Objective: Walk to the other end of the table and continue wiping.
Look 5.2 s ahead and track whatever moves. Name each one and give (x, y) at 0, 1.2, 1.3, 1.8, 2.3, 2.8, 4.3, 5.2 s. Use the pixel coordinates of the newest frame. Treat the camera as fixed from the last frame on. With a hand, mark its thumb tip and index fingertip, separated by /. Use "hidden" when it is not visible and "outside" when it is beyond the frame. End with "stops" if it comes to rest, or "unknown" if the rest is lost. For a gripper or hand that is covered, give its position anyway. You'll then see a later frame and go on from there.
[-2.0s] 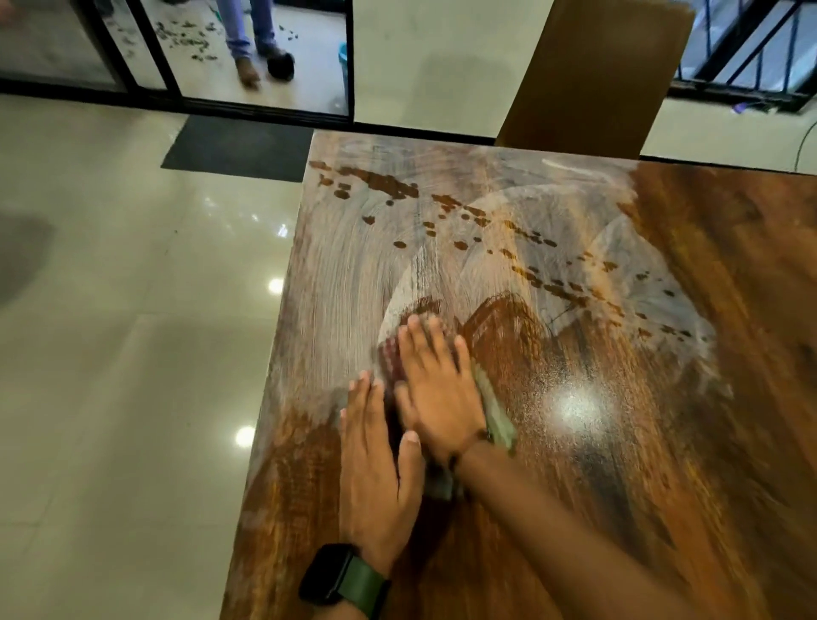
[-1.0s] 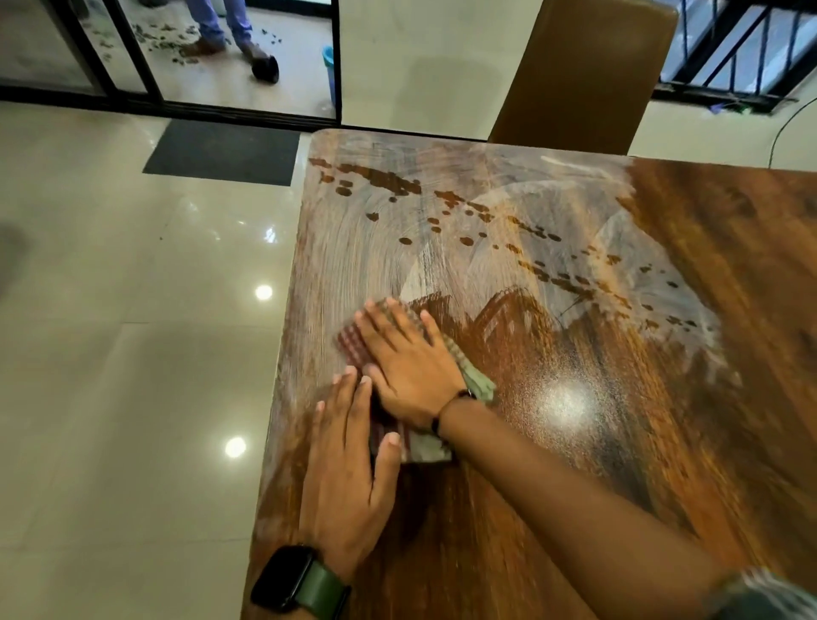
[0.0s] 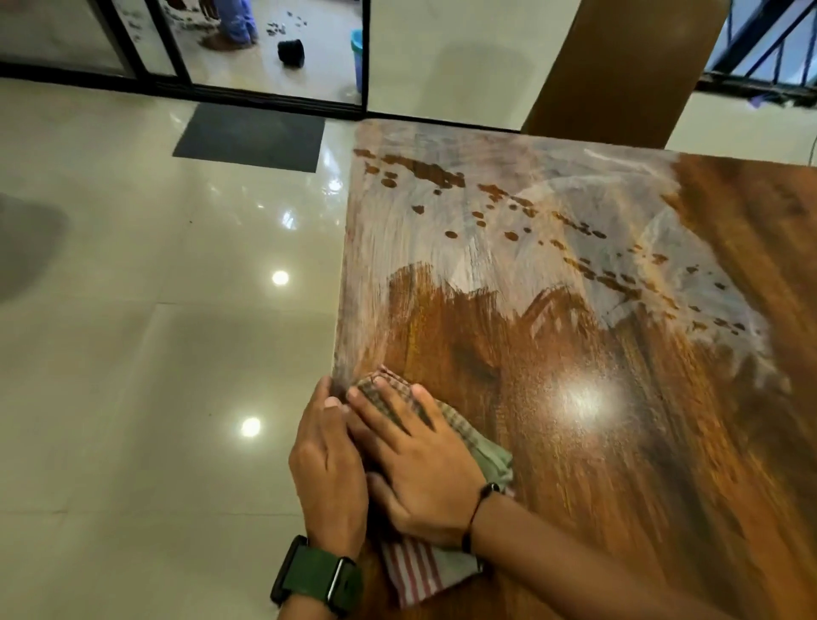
red and green checked cloth: (431, 483) (384, 425) (388, 438) (369, 292) (407, 300) (425, 275) (425, 228) (426, 200)
left hand: (333, 398)/(329, 369) (303, 421)/(268, 396) (317, 427)/(272, 393) (360, 393)/(312, 359) (365, 303)/(332, 292) (375, 285)/(345, 252) (381, 203)/(354, 189) (360, 143)/(320, 137)
right hand: (361, 469)/(343, 403) (314, 436)/(317, 418) (321, 446)/(320, 437) (315, 271)/(325, 277) (361, 287)/(348, 247) (380, 254)/(372, 220) (384, 211)/(374, 180) (380, 189)/(356, 163)

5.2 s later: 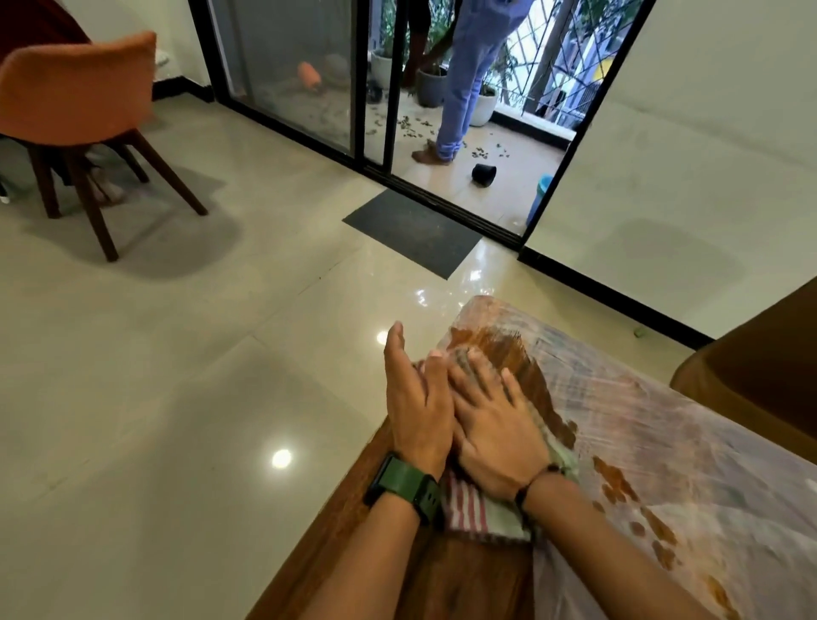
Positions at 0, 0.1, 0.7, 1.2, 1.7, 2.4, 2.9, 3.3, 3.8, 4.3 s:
red and green checked cloth: (495, 454) (499, 395) (506, 414) (545, 482) (572, 403) (607, 409) (619, 453) outside (671, 441) outside
left hand: (437, 348)/(403, 313) (443, 352)/(409, 314) (506, 308)/(479, 284) (554, 394)/(543, 342) (543, 333)/(533, 312) (553, 365)/(557, 331) (549, 369)/(556, 332) (550, 369)/(556, 334) (548, 369)/(556, 333) (680, 511)/(683, 457)
right hand: (440, 409)/(431, 357) (459, 354)/(454, 310) (465, 366)/(472, 316) (511, 423)/(530, 365) (542, 351)/(558, 320) (576, 364)/(589, 333) (583, 392)/(599, 354) (616, 548)/(638, 485) (647, 387)/(665, 361) outside

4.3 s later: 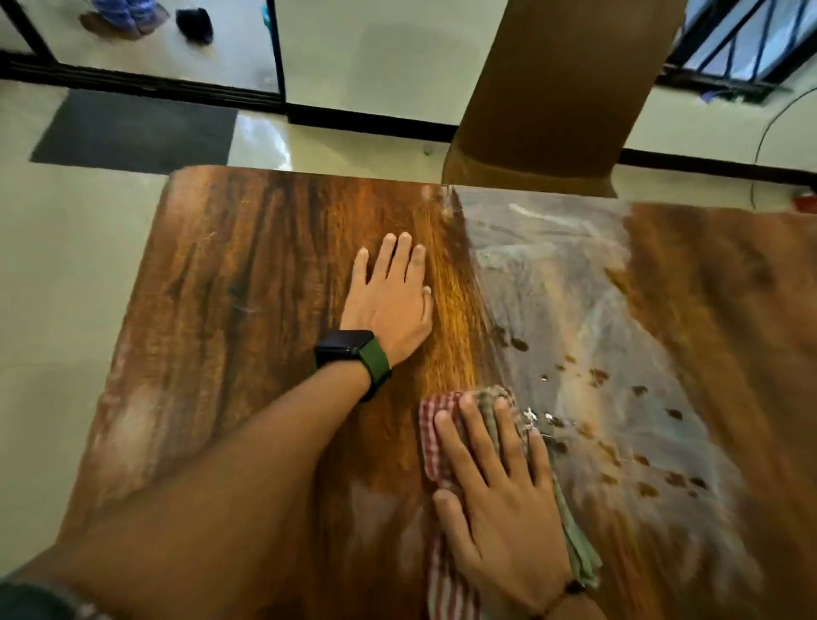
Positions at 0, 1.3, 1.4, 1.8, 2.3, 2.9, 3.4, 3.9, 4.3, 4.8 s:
red and green checked cloth: (492, 505) (373, 574) (338, 608) (559, 487) outside outside (694, 434) (724, 437) (587, 363) (517, 266)
left hand: (426, 279)/(419, 236) (426, 285)/(420, 247) (435, 291)/(424, 255) (381, 384)/(373, 345) (424, 417)/(403, 361) (609, 476)/(593, 418) (586, 416)/(553, 364) (527, 319)/(498, 279) (499, 312)/(479, 271) (505, 311)/(477, 265)
right hand: (436, 475)/(435, 415) (294, 555)/(310, 470) (257, 588)/(262, 518) (523, 447)/(525, 382) outside/(319, 569) outside/(627, 545) (666, 396)/(665, 349) (686, 394)/(682, 344) (554, 336)/(534, 287) (483, 238)/(485, 200)

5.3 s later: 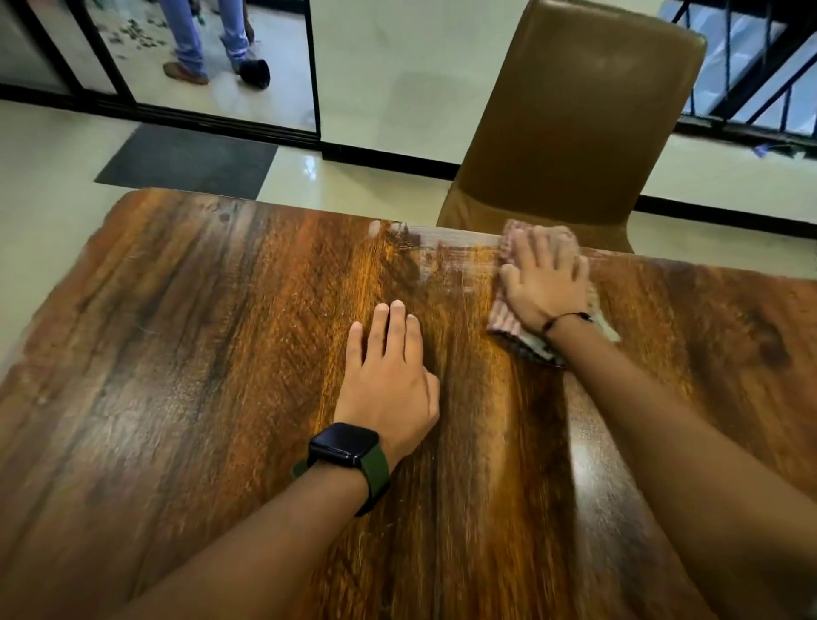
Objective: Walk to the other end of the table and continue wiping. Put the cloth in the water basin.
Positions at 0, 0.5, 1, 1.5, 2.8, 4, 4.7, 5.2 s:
red and green checked cloth: (544, 298) (593, 296) (387, 251) (596, 278) (551, 292) outside hidden hidden
left hand: (424, 366)/(404, 327) (382, 288)/(364, 243) (365, 285)/(330, 236) (363, 282)/(333, 237) (360, 280)/(331, 236) outside unknown
right hand: (510, 261)/(525, 226) (570, 257)/(577, 229) (329, 203)/(346, 218) (554, 209)/(579, 240) (522, 242)/(561, 229) outside unknown

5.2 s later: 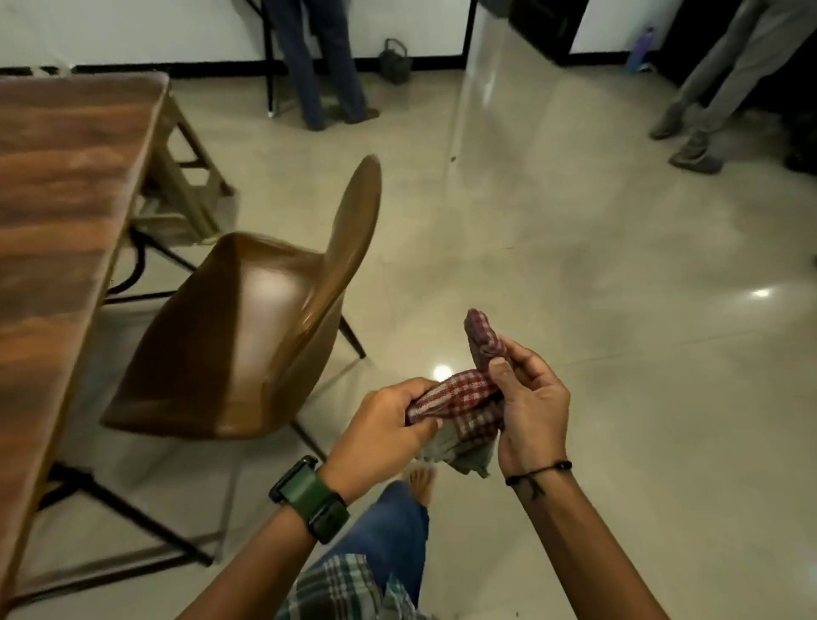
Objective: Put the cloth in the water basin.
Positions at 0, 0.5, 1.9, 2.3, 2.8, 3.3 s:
red and green checked cloth: (465, 403) (539, 156) outside outside (95, 65) (112, 111)
left hand: (440, 413)/(456, 391) (500, 138)/(508, 139) outside outside (52, 21)/(53, 19) (67, 49)/(68, 48)
right hand: (488, 359)/(493, 339) (559, 131)/(563, 114) outside outside (80, 56)/(71, 59) (125, 112)/(104, 117)

